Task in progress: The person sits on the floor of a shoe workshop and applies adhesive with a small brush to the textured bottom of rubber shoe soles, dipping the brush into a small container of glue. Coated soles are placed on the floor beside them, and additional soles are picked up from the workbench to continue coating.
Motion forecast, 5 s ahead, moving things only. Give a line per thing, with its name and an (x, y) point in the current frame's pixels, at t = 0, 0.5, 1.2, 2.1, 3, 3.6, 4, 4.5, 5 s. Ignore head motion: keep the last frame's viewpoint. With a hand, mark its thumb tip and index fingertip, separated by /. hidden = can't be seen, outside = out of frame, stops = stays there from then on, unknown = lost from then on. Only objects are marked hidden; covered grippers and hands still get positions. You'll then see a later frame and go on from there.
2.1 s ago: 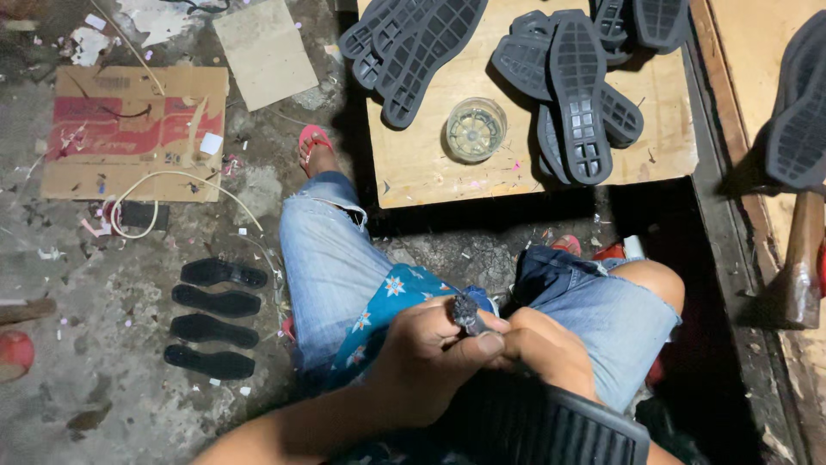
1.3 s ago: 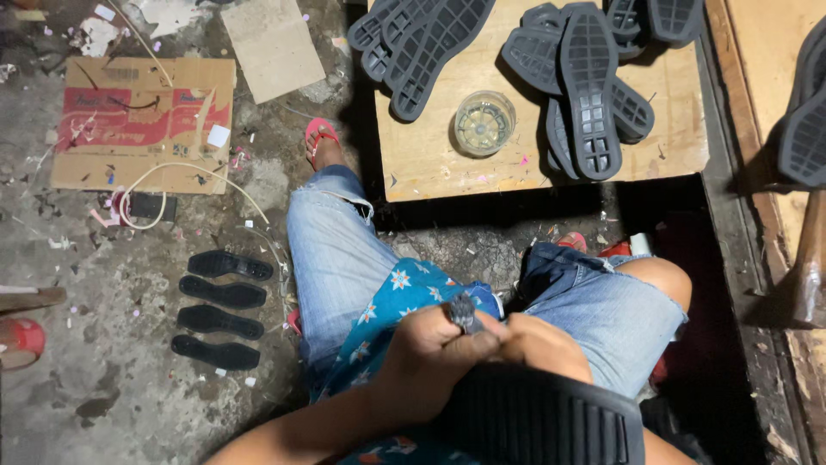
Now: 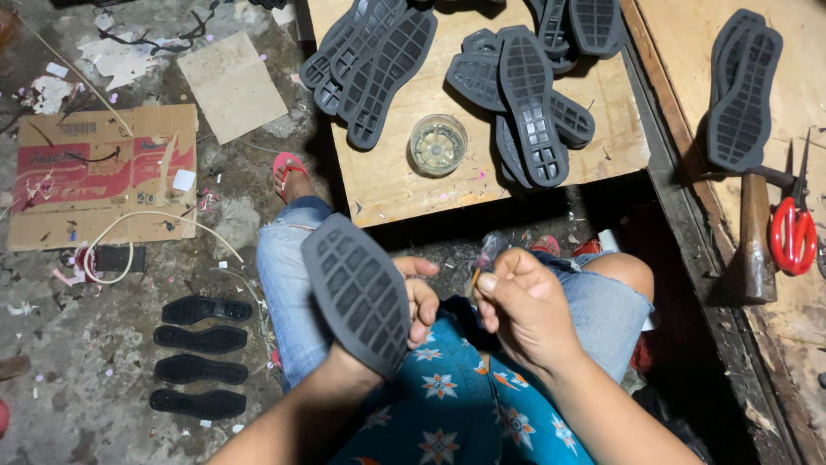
small glue brush: (481, 267) (480, 191) (462, 190) (503, 291) (431, 284) (421, 155) (342, 134) (316, 135) (358, 125)
black rubber shoe sole: (357, 297) (332, 280) (297, 259) (429, 337) (370, 293) (298, 273) (177, 264) (122, 271) (225, 269)
left hand: (406, 295)/(428, 269) (340, 244)/(355, 240) (222, 255)/(336, 229) (382, 341)/(463, 306) (325, 278)/(408, 289) (244, 261)/(317, 219) (98, 252)/(217, 207) (50, 258)/(168, 208) (165, 246)/(250, 199)
right hand: (486, 278)/(500, 280) (483, 203)/(495, 201) (471, 207)/(476, 190) (520, 298)/(504, 281) (424, 291)/(425, 267) (417, 164)/(422, 148) (342, 146)/(337, 129) (321, 145)/(317, 131) (351, 129)/(355, 112)

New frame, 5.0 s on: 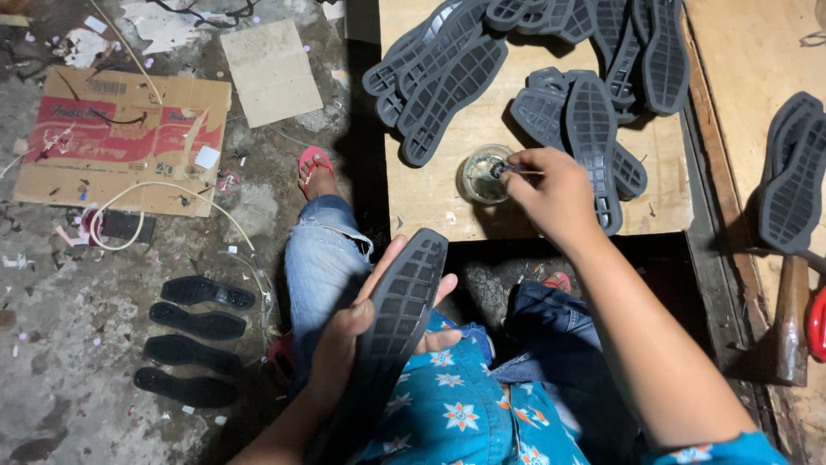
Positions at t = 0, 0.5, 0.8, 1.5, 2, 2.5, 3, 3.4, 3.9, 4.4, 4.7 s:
small glue brush: (511, 171) (526, 300) (538, 288) (539, 302) (502, 366) (541, 327) (533, 413) (535, 432) (529, 215) (502, 186) (506, 189)
black rubber shoe sole: (391, 329) (463, 372) (464, 372) (455, 361) (439, 342) (466, 325) (497, 384) (502, 353) (440, 305) (398, 276) (414, 270)
left hand: (357, 304)/(403, 240) (444, 361)/(472, 268) (444, 365)/(471, 275) (418, 331)/(459, 266) (401, 300)/(455, 286) (430, 320)/(481, 305) (471, 353)/(523, 382) (469, 317)/(514, 318) (418, 309)/(443, 271) (366, 287)/(398, 237) (394, 287)/(416, 233)
right hand: (503, 174)/(510, 156) (516, 311)/(530, 287) (524, 293)/(539, 278) (532, 317)/(541, 300) (505, 378)/(504, 359) (540, 338)/(542, 314) (535, 435)/(536, 415) (544, 437)/(542, 417) (528, 223)/(536, 210) (495, 197)/(502, 185) (503, 200)/(509, 189)

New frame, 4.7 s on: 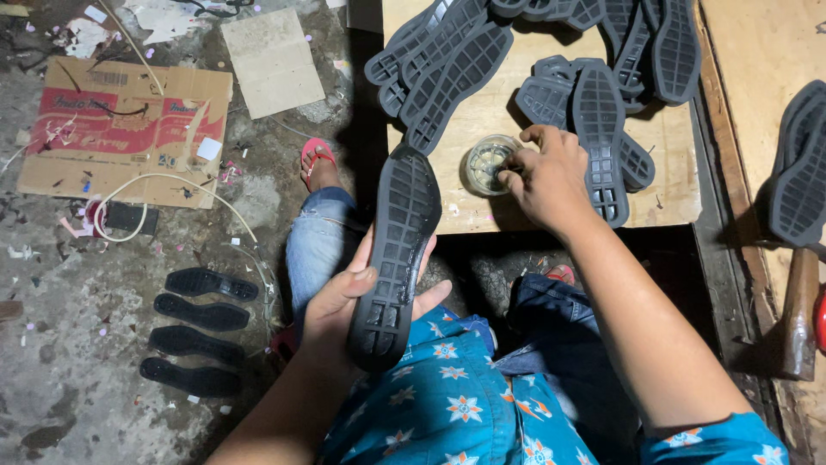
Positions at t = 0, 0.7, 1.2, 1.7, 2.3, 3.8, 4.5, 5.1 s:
small glue brush: (508, 167) (540, 293) (529, 361) (513, 422) (515, 388) outside (533, 356) (555, 324)
black rubber shoe sole: (396, 256) (460, 289) (485, 286) (479, 288) (513, 320) (467, 367) (483, 408) (497, 385)
left hand: (369, 274)/(400, 213) (443, 307)/(458, 226) (473, 309)/(487, 215) (456, 300)/(468, 215) (451, 292)/(525, 259) (366, 333)/(489, 301) (408, 363)/(510, 313) (427, 367)/(507, 310)
right hand: (505, 179)/(511, 166) (555, 304)/(543, 291) (533, 377)/(530, 350) (514, 433)/(511, 408) (520, 414)/(520, 386) outside (541, 382)/(547, 359) (571, 332)/(579, 314)

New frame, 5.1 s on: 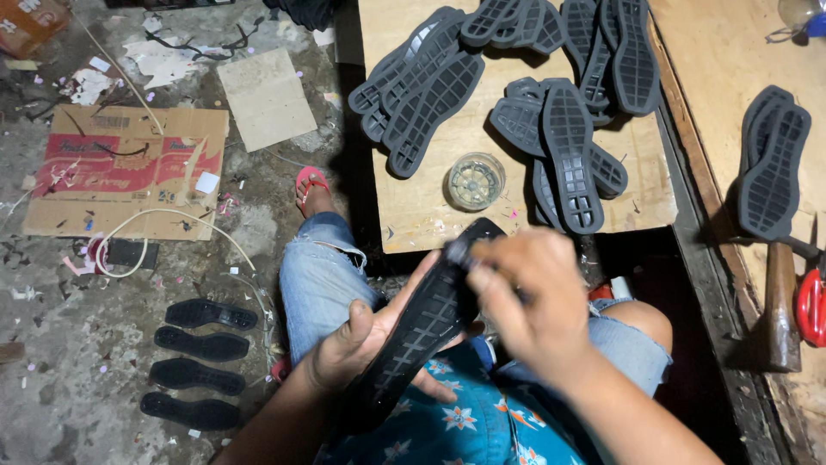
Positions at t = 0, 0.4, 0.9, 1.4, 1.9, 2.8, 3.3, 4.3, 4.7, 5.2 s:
small glue brush: (470, 260) (498, 272) (452, 327) (446, 345) (403, 366) (361, 318) (230, 361) (286, 439) (297, 428) (309, 416)
black rubber shoe sole: (423, 323) (431, 308) (441, 309) (432, 301) (387, 308) (174, 404) outside outside stops
black rubber shoe sole: (774, 171) (774, 171) (774, 171) (774, 171) (774, 171) (774, 171) (774, 171) (774, 171) (774, 171) (441, 311)
left hand: (347, 299)/(439, 261) (346, 284)/(434, 249) (367, 280)/(447, 244) (392, 262)/(435, 236) (328, 269)/(386, 247) (174, 402)/(184, 386) outside (101, 453)/(88, 441) (319, 458)/(333, 445) (425, 351)/(411, 346)
right hand: (485, 266)/(490, 248) (500, 289)/(500, 267) (467, 335)/(463, 324) (449, 353)/(449, 335) (417, 379)/(410, 363) (368, 330)/(371, 322) (232, 366)/(237, 363) (286, 440)/(290, 430) (329, 403)/(334, 387) (307, 369)/(311, 363)

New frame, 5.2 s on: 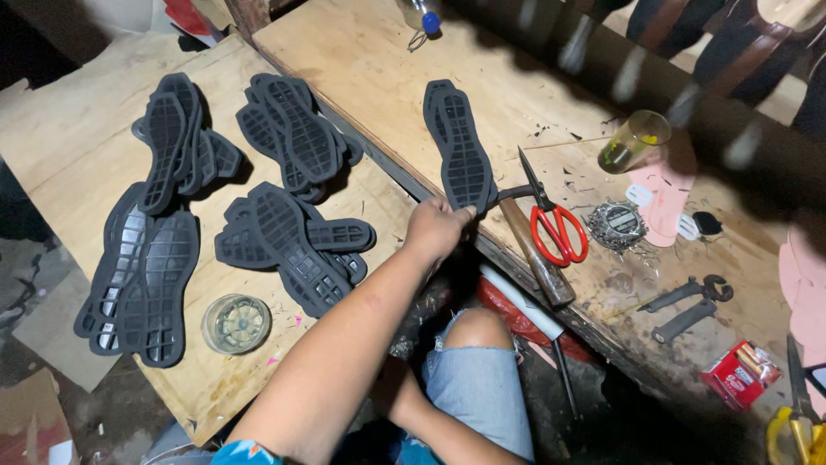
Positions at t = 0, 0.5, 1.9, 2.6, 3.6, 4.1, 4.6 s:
small glue brush: (391, 435) (397, 412) (303, 373) (293, 463) outside outside outside
black rubber shoe sole: (462, 152) outside outside outside outside outside outside
left hand: (484, 198)/(460, 211) (229, 415)/(230, 383) outside outside outside outside outside/(257, 449)
right hand: (336, 366)/(338, 357) (391, 402)/(387, 388) (299, 384)/(299, 369) outside/(299, 450) outside outside outside

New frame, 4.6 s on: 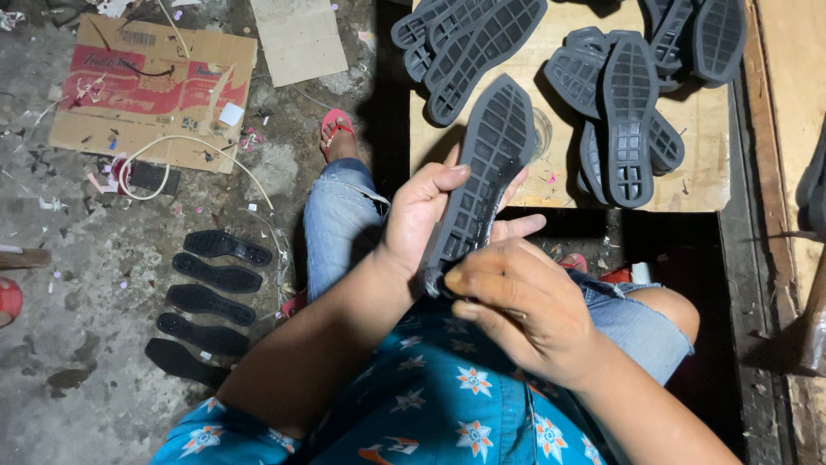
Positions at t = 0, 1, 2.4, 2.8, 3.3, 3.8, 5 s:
small glue brush: (454, 291) (441, 263) (533, 134) (471, 207) (495, 182) (485, 176) (465, 226)
black rubber shoe sole: (478, 185) (440, 211) (392, 231) (436, 242) (426, 261) (416, 257) (399, 246)
left hand: (459, 172)/(498, 128) (359, 170)/(456, 161) (332, 159)/(421, 151) (389, 162)/(472, 151) (390, 180)/(470, 172) (410, 199)/(457, 172) (356, 189)/(426, 169)
right hand: (461, 313)/(462, 286) (466, 276)/(469, 255) (551, 120)/(547, 126) (471, 222)/(474, 198) (482, 191)/(488, 174) (492, 183)/(497, 170) (468, 229)/(473, 216)

